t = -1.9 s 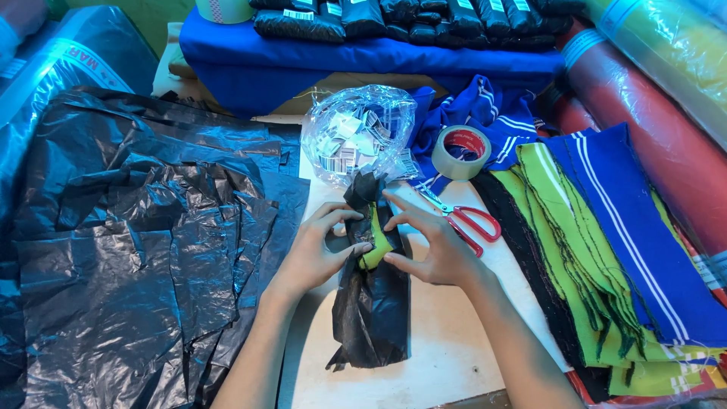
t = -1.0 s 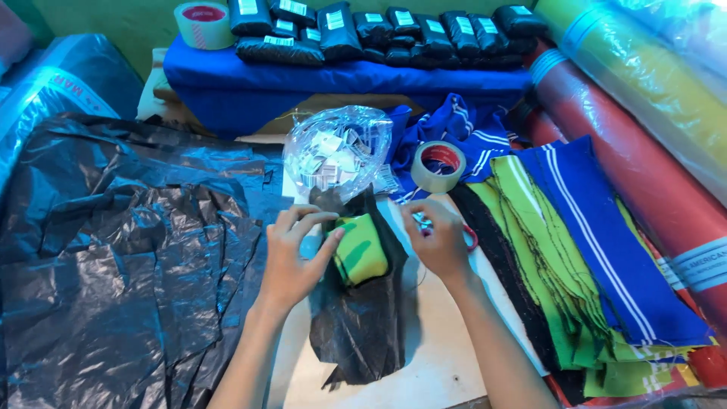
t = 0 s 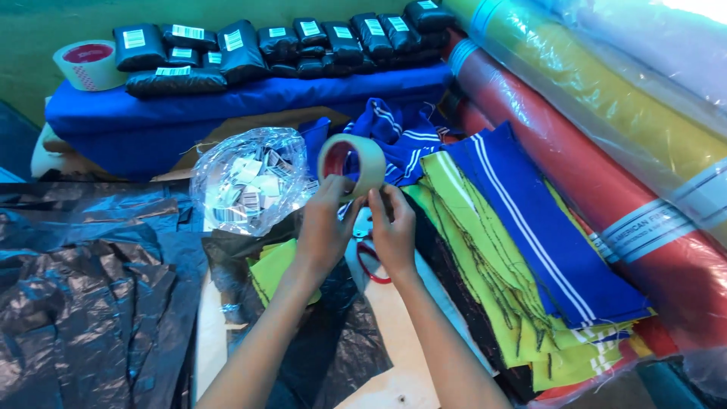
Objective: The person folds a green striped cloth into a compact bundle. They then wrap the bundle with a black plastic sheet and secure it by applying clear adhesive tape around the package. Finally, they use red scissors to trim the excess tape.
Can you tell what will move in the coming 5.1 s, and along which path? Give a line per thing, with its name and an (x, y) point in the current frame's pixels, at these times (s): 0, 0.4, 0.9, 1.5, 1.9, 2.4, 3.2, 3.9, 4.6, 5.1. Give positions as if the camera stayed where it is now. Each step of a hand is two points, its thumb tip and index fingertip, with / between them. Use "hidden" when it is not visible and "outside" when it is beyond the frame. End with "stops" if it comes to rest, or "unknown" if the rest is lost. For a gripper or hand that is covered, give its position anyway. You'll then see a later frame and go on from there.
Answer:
clear packing tape roll: (352, 165) (304, 204) (295, 226) (294, 232) (283, 245) (287, 254) (300, 259) (295, 254) stops
left hand: (365, 200)/(358, 191) (312, 242)/(307, 223) (313, 260)/(304, 265) (320, 266)/(306, 262) (285, 278)/(239, 244) (312, 287)/(264, 213) (319, 298)/(284, 222) (322, 292)/(285, 227) (328, 296)/(287, 237) (328, 295)/(291, 240)
right hand: (373, 194)/(368, 193) (325, 241)/(321, 227) (331, 256)/(327, 248) (318, 255)/(314, 255) (307, 277)/(306, 269) (319, 277)/(309, 275) (336, 252)/(325, 274) (336, 258)/(319, 271) (313, 275)/(296, 288) (314, 275)/(304, 282)

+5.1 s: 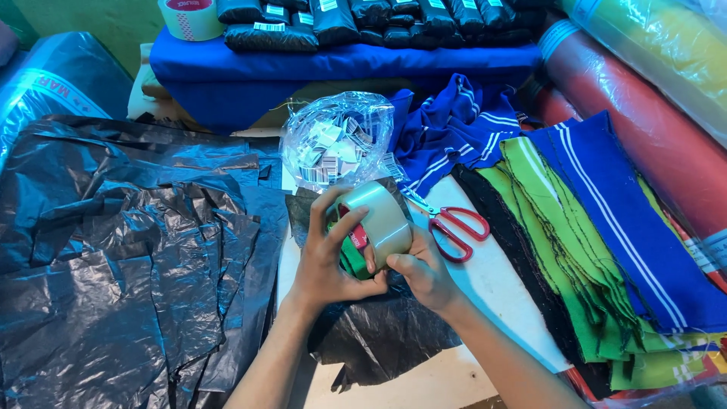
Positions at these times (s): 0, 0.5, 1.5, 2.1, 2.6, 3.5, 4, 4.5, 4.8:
left hand: (390, 272)/(370, 210) (391, 269)/(369, 207) (393, 270)/(370, 210) (392, 269)/(368, 208) (388, 268)/(364, 207) (385, 263)/(358, 202) (386, 265)/(361, 201) stops
right hand: (388, 248)/(375, 254) (382, 252)/(377, 251) (379, 252)/(375, 258) (380, 250)/(375, 259) (375, 255)/(368, 256) (376, 247)/(368, 253) stops

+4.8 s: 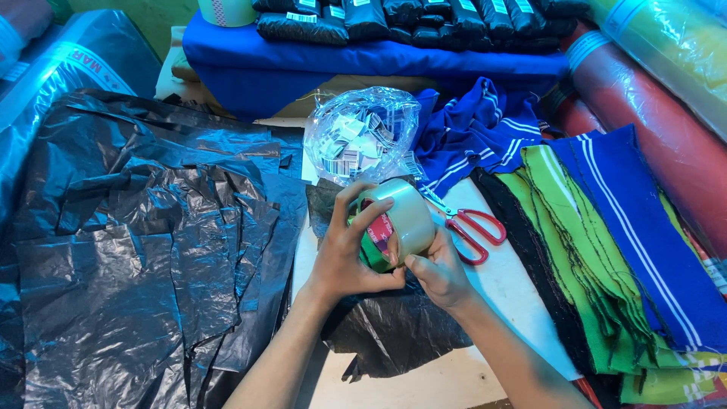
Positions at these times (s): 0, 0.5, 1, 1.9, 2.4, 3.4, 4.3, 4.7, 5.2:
clear packing tape roll: (396, 222) (392, 218) (393, 210) (378, 201) (384, 208) (384, 209) (360, 214) (361, 219) (362, 229)
left hand: (410, 267)/(394, 199) (407, 261)/(389, 193) (411, 253)/(381, 181) (399, 244)/(370, 175) (404, 255)/(379, 184) (399, 253)/(376, 181) (384, 246)/(361, 172) (384, 252)/(370, 184) (381, 259)/(377, 193)
right hand: (404, 245)/(400, 254) (399, 243)/(394, 252) (401, 245)/(393, 230) (386, 235)/(386, 194) (389, 234)/(384, 205) (392, 232)/(386, 214) (395, 224)/(395, 212) (395, 223)/(396, 218) (395, 227)/(396, 231)

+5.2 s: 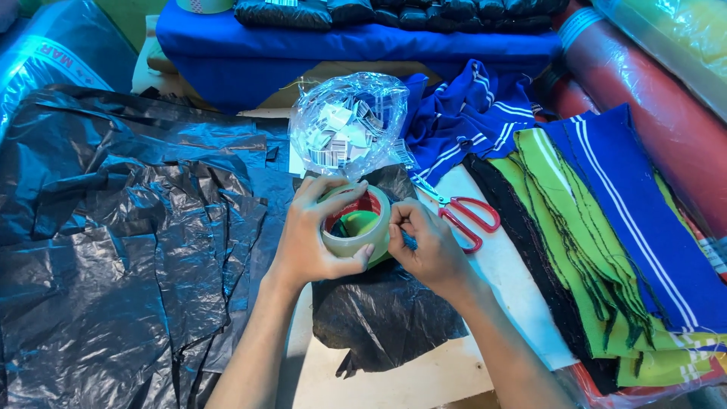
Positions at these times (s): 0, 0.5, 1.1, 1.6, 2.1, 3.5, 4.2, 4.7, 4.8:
clear packing tape roll: (356, 224) (356, 221) (350, 213) (356, 218) (354, 213) (374, 212) (337, 191) (303, 171) (304, 174)
left hand: (376, 255)/(369, 186) (377, 256)/(368, 186) (372, 244)/(359, 176) (380, 250)/(363, 183) (375, 242)/(361, 179) (388, 235)/(362, 174) (366, 211)/(319, 155) (343, 183)/(278, 152) (341, 185)/(288, 163)
right hand: (389, 221)/(390, 225) (390, 223)/(392, 225) (387, 216)/(385, 207) (393, 211)/(392, 214) (392, 220)/(390, 223) (420, 203)/(417, 199) (424, 195)/(415, 199) (416, 194)/(416, 195) (410, 194)/(413, 192)

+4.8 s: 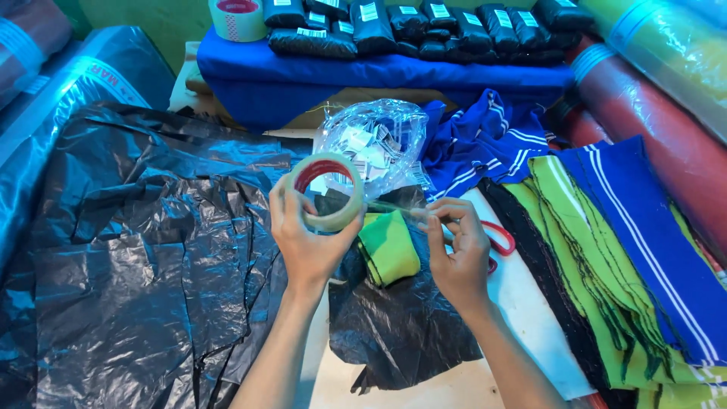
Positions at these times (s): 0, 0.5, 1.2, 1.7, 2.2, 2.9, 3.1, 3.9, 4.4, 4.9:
clear packing tape roll: (326, 192) (325, 196) (342, 208) (344, 207) (350, 215) (349, 230) (341, 234) (341, 235) (347, 237) (339, 234)
red-handled scissors: (491, 237) (491, 237) (491, 237) (491, 237) (491, 237) (491, 237) (491, 237) (491, 237) (473, 233) (439, 225)
left hand: (361, 204)/(312, 181) (370, 206)/(327, 221) (378, 228)/(343, 209) (377, 228)/(331, 191) (377, 224)/(343, 174) (356, 210)/(340, 190) (350, 208)/(326, 186) (345, 199)/(336, 183) (352, 206)/(332, 175) (341, 209)/(323, 168)
right hand: (427, 214)/(430, 212) (418, 222)/(431, 219) (404, 236)/(397, 225) (415, 255)/(400, 263) (431, 243)/(417, 264) (364, 165)/(356, 182) (356, 170)/(348, 185) (402, 179)/(398, 202) (458, 244)/(472, 229) (390, 226)/(404, 211)

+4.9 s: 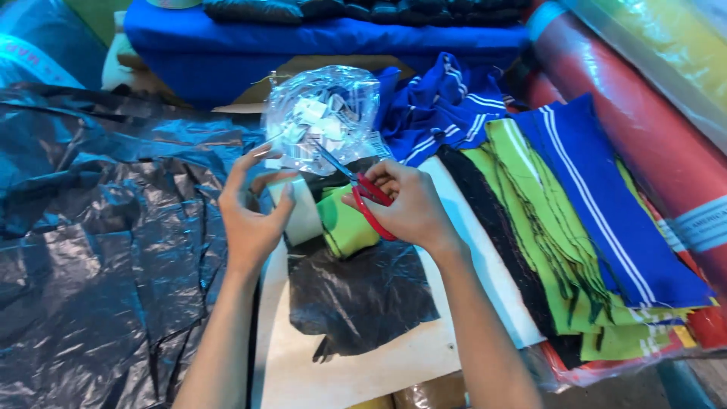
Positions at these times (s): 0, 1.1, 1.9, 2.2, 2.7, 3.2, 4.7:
clear packing tape roll: (295, 211) (293, 218) (302, 224) (298, 222) (304, 226) (405, 129) (466, 147)
red-handled scissors: (361, 187) (333, 186) (335, 188) (380, 176) (442, 202) stops
left hand: (296, 186)/(271, 142) (307, 197)/(281, 140) (321, 206)/(300, 142) (316, 207)/(277, 131) (320, 209)/(269, 127) (277, 181)/(210, 133) (345, 199)/(346, 196)
right hand: (348, 199)/(363, 182) (354, 207)/(354, 179) (359, 213)/(358, 190) (401, 190)/(402, 176) (333, 176)/(341, 204) (400, 119)/(402, 137) (384, 174)/(367, 175)

